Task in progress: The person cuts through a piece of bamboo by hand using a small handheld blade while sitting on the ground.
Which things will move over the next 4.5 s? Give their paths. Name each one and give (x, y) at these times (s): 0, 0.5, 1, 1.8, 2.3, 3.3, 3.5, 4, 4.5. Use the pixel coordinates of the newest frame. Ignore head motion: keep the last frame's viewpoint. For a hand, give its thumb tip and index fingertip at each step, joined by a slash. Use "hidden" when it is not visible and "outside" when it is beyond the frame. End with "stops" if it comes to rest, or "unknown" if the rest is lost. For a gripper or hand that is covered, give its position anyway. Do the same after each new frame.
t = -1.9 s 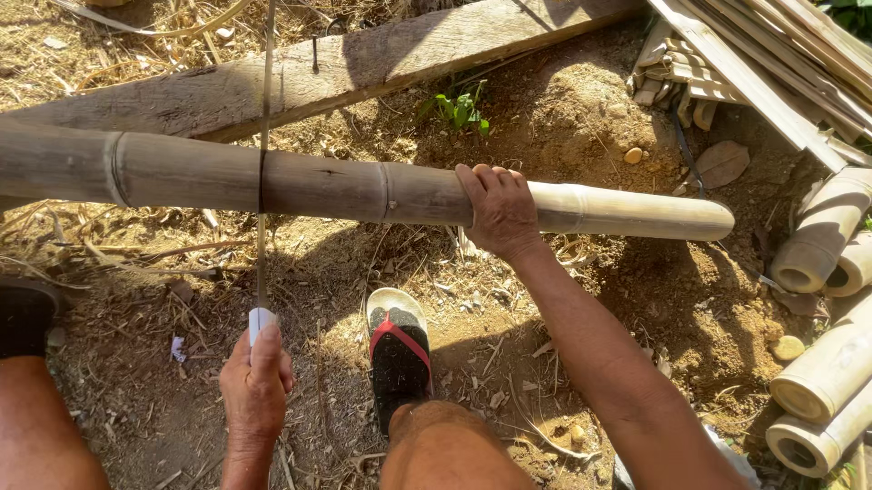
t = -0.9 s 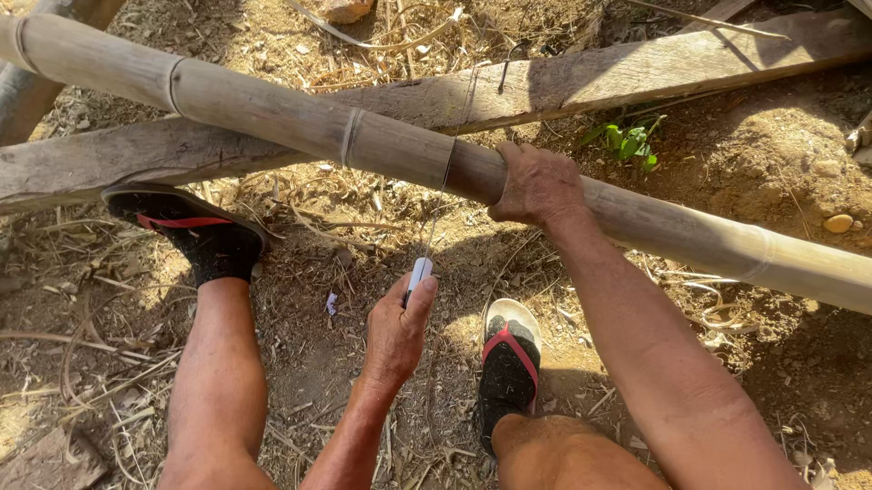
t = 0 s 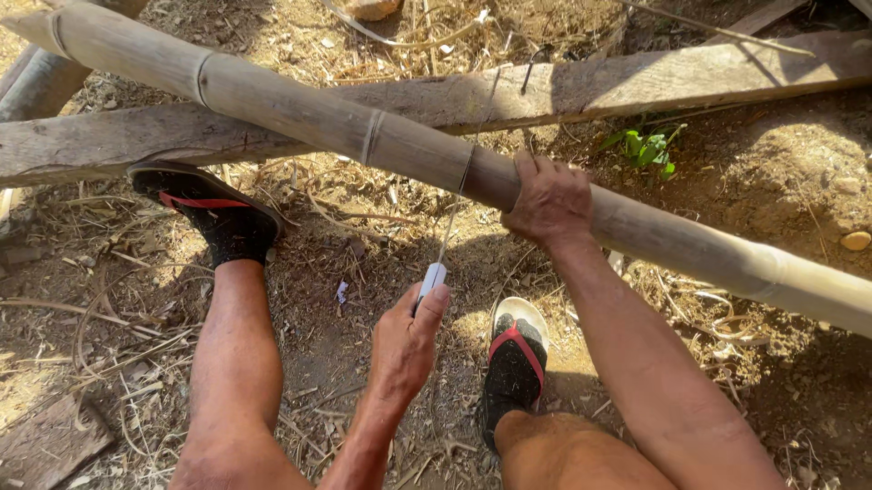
hand saw with white and black handle: (452, 218) (434, 274) (410, 337) (407, 354) (467, 176) (407, 349) (431, 276) (425, 294) (464, 184)
long thick bamboo pole: (488, 177) (496, 170) (494, 162) (493, 165) (496, 160) (492, 164) stops
left hand: (434, 294)/(438, 298) (414, 348)/(416, 339) (387, 434)/(388, 415) (380, 429)/(371, 396) (456, 230)/(441, 215) (383, 411)/(391, 415) (410, 345)/(416, 365) (402, 373)/(404, 384) (451, 224)/(456, 251)

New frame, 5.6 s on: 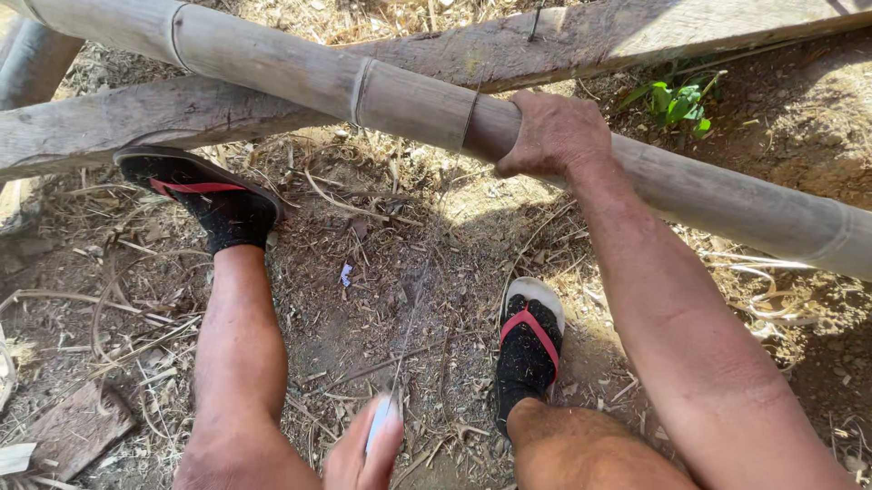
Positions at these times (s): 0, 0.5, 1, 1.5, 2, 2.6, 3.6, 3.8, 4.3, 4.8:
hand saw with white and black handle: (407, 333) (456, 157) (429, 248) (421, 286) (462, 136) (434, 218) (454, 157) (454, 159) (402, 344) (434, 218)
left hand: (385, 395)/(390, 389) (441, 212)/(441, 248) (407, 320)/(413, 337) (394, 373)/(399, 386) (453, 179)/(453, 212) (412, 290)/(419, 316) (447, 217)/(443, 207) (445, 217)/(450, 217) (380, 442)/(373, 413) (417, 290)/(422, 289)

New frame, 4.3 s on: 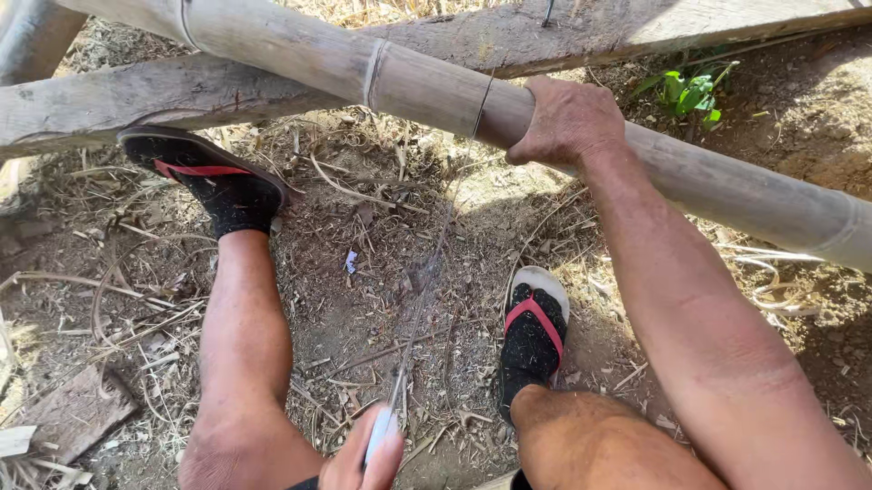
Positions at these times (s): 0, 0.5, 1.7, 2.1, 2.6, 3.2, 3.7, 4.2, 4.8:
hand saw with white and black handle: (413, 333) (447, 207) (438, 260) (439, 251) (466, 160) (451, 210) (410, 350) (455, 200) (465, 151)
left hand: (390, 429)/(383, 401) (430, 279)/(432, 279) (425, 323)/(418, 313) (421, 327)/(419, 323) (460, 204)/(455, 213) (439, 279)/(438, 298) (395, 438)/(376, 405) (434, 281)/(433, 289) (460, 199)/(461, 207)
right hand: (518, 164)/(532, 107) (509, 159)/(533, 106) (519, 156)/(541, 110) (515, 162)/(529, 102) (515, 156)/(535, 99) (514, 160)/(538, 108) (515, 155)/(534, 98) (518, 157)/(534, 97) (521, 146)/(537, 84)

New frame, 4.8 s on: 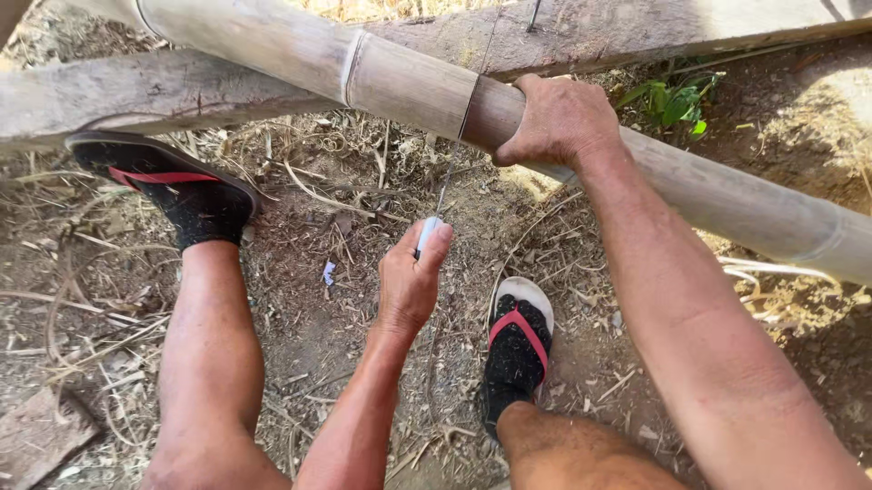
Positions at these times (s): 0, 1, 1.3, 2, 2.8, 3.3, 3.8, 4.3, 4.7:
hand saw with white and black handle: (450, 170) (421, 273) (416, 263) (455, 144) (463, 139) (430, 184) (469, 168) (425, 157) (393, 126)
long thick bamboo pole: (492, 116) (497, 117) (487, 119) (530, 142) (543, 137) (478, 155) (523, 117) (470, 134) (449, 108)
left hand: (444, 222)/(445, 227) (397, 360)/(403, 355) (403, 342)/(395, 332) (448, 245)/(425, 246) (440, 245)/(413, 246) (420, 267)/(415, 264) (461, 265)/(455, 243) (429, 262)/(416, 263) (403, 240)/(394, 217)
right hand: (508, 162)/(525, 97) (510, 167)/(519, 111) (503, 167)/(517, 111) (688, 245)/(744, 203) (600, 425)/(605, 384) (792, 400)/(824, 317) (589, 209)/(602, 107) (542, 177)/(543, 91) (528, 122)/(515, 59)

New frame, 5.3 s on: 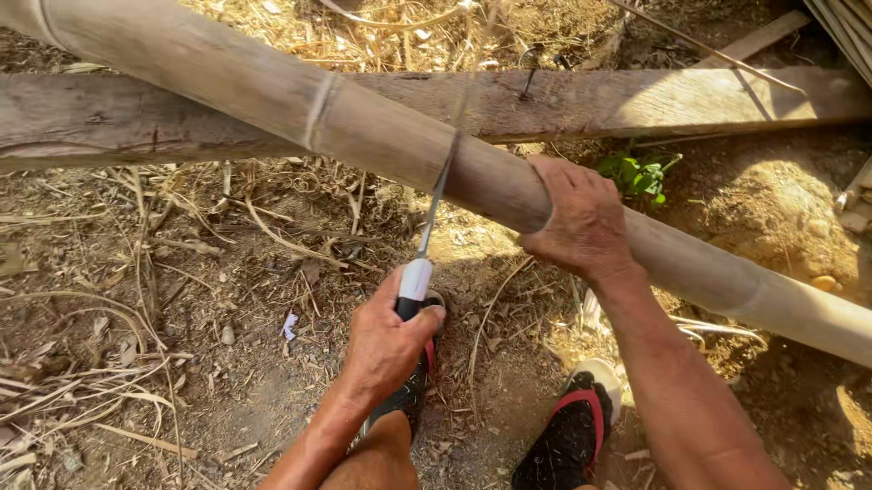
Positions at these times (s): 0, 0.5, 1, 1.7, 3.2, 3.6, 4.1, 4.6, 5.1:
hand saw with white and black handle: (436, 204) (438, 214) (451, 204) (427, 249) (440, 225) (351, 394) (407, 275) (438, 208) (443, 207)
long thick bamboo pole: (477, 176) (472, 170) (474, 161) (474, 155) (467, 162) (469, 152) (467, 150) (476, 155) (469, 168)
left hand: (436, 312)/(425, 278) (437, 296)/(421, 251) (437, 272)/(427, 269) (414, 311)/(404, 303) (434, 278)/(421, 265) outside/(319, 459) (385, 387)/(377, 348) (429, 259)/(421, 261) (425, 284)/(414, 282)
right hand: (520, 240)/(534, 159) (501, 223)/(525, 143) (493, 218)/(524, 146) (501, 219)/(528, 147) (502, 215)/(528, 147) (498, 216)/(527, 138) (502, 211)/(525, 141) (503, 204)/(528, 144) (489, 213)/(525, 156)

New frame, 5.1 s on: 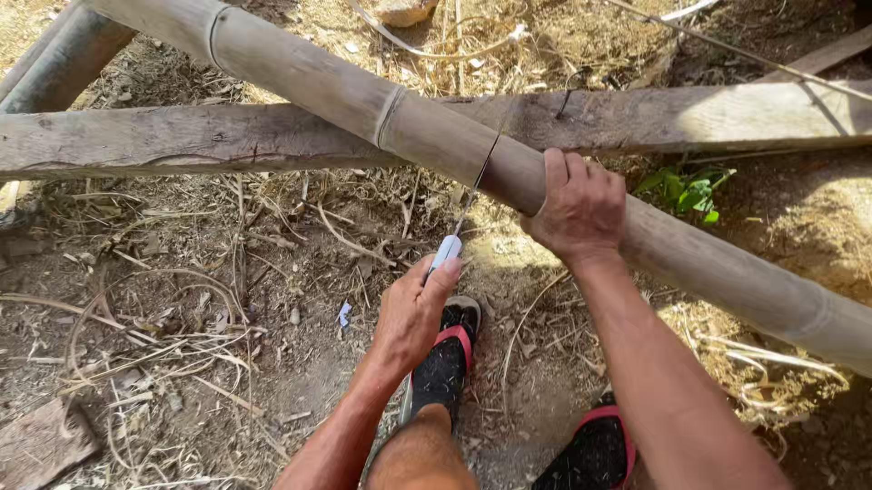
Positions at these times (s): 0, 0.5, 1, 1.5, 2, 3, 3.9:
hand saw with white and black handle: (470, 201) (464, 231) (475, 186) (486, 185) (481, 187) (470, 202) (470, 228)
long thick bamboo pole: (511, 173) (508, 180) (519, 152) (532, 154) (531, 149) (517, 162) (522, 171)
left hand: (448, 266)/(445, 269) (447, 300)/(446, 285) (455, 254)/(450, 250) (476, 251)/(479, 255) (458, 261)/(454, 236) (439, 283)/(425, 261) (462, 274)/(449, 251)
right hand: (518, 210)/(551, 157) (527, 230)/(545, 166) (531, 210)/(552, 146) (552, 196)/(568, 126) (549, 202)/(569, 125) (545, 208)/(563, 168) (537, 209)/(567, 152)

